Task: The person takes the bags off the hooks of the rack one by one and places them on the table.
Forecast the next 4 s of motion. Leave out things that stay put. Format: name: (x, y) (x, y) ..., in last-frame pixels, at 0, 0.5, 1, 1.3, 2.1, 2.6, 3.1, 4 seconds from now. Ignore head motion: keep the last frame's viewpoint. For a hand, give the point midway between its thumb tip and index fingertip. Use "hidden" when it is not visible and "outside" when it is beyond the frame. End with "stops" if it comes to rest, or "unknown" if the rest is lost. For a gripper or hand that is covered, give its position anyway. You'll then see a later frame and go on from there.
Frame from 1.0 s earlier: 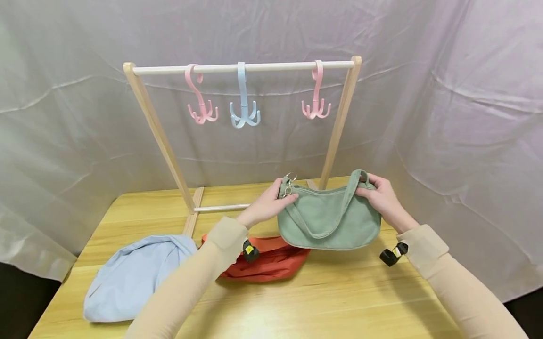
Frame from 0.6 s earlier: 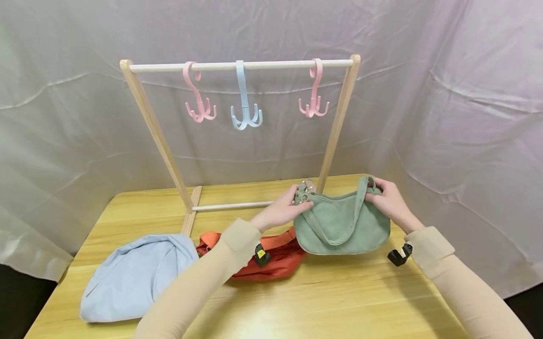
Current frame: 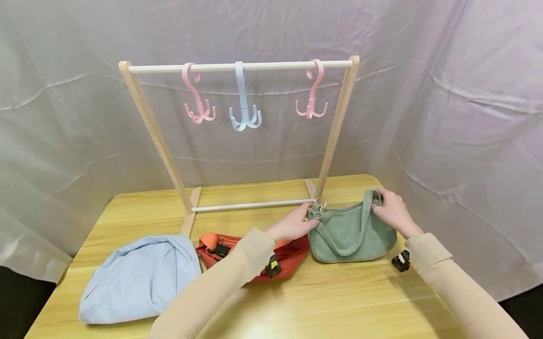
green shoulder bag: (351, 233) (351, 238) (351, 246) (351, 246) (352, 244) (351, 245) (351, 247) (353, 254)
left hand: (319, 211) (317, 213) (318, 219) (318, 219) (308, 226) (283, 237) (269, 242) (268, 247)
right hand: (375, 202) (372, 198) (338, 211) (328, 221) (325, 222) (328, 229) (327, 232) (328, 241)

